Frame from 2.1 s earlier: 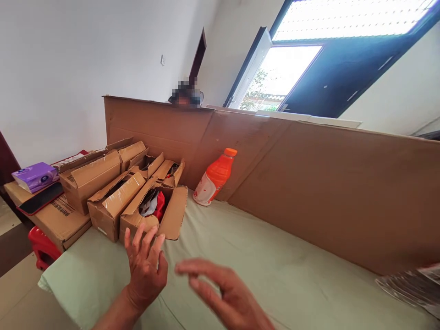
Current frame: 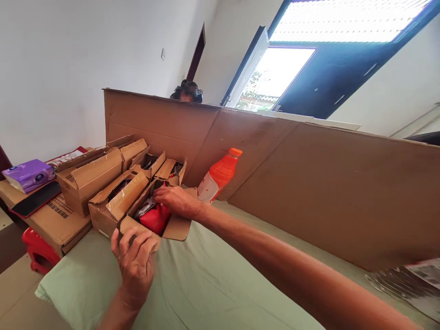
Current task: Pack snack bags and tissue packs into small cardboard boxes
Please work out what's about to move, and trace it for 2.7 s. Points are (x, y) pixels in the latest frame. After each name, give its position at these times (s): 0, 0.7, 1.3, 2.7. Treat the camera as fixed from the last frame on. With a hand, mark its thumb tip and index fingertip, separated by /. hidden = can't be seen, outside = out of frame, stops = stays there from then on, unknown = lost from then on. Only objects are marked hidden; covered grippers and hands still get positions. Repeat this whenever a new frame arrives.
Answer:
small cardboard box with torn edges: (146, 221) (155, 216) stops
bunch of red and white snack bags: (154, 214) (268, 238) (250, 213) (250, 213)
left hand: (150, 241)/(158, 241) (184, 278)/(200, 273) (197, 244)/(198, 241) (197, 248)/(196, 246)
right hand: (160, 199)/(154, 204) (285, 215)/(290, 224) (212, 171)/(203, 171) (173, 173)/(169, 177)

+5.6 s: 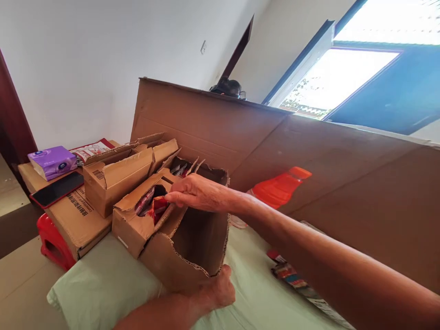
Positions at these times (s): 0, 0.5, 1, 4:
bunch of red and pink snack bags: (153, 204) (147, 209) (152, 188) (274, 226)
right hand: (163, 197)/(175, 207) (150, 201)/(148, 205) (189, 173)/(178, 178) (270, 132)/(256, 139)

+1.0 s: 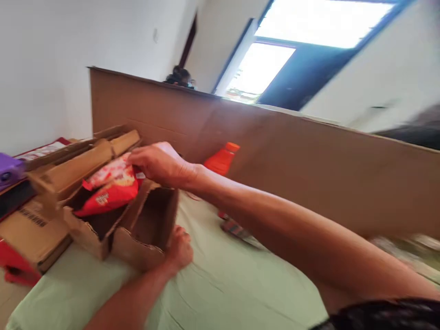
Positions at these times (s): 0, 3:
bunch of red and pink snack bags: (110, 186) (220, 197)
right hand: (140, 166)/(133, 172) (202, 120)/(195, 127)

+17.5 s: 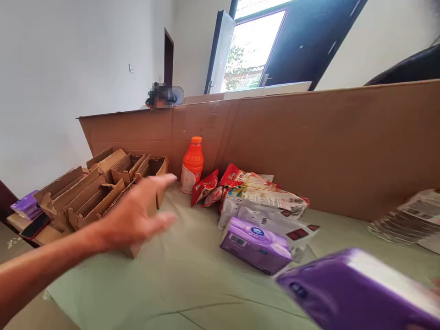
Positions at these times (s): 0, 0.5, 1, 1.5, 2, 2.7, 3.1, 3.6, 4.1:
small cardboard box with flaps: (107, 162) (108, 161) (112, 163) (115, 164) (115, 165) (114, 165) (115, 164) (102, 164) (135, 152)
bunch of red-beige and white snack bags: hidden hidden (113, 164) (113, 164) (113, 164) (111, 167) (112, 167) (97, 131) outside
left hand: (169, 215)/(171, 179) (101, 161)/(98, 159) (116, 171)/(114, 173) (115, 168)/(114, 166) (111, 175)/(108, 174) (110, 175)/(109, 172) (110, 175)/(107, 172) (87, 130)/(83, 130) (204, 286)/(183, 283)

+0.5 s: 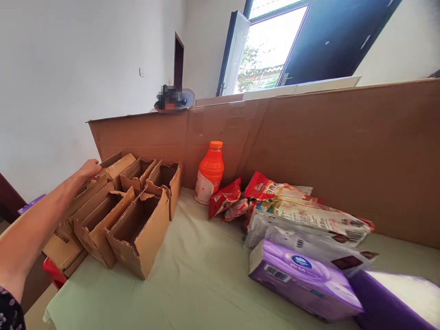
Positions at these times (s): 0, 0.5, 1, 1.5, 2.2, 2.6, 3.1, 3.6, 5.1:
small cardboard box with flaps: (117, 166) (122, 167) (124, 168) (124, 170) (123, 170) (124, 169) (111, 169) (151, 160) (151, 160)
bunch of red-beige and white snack bags: hidden (122, 169) (122, 169) (122, 169) (119, 172) (120, 172) (106, 134) hidden outside
left hand: (109, 165)/(106, 163) (126, 177)/(122, 178) (124, 173)/(122, 170) (120, 181)/(117, 179) (119, 180)/(117, 177) (118, 180)/(115, 176) (96, 133)/(92, 133) outside (144, 250)/(137, 221)

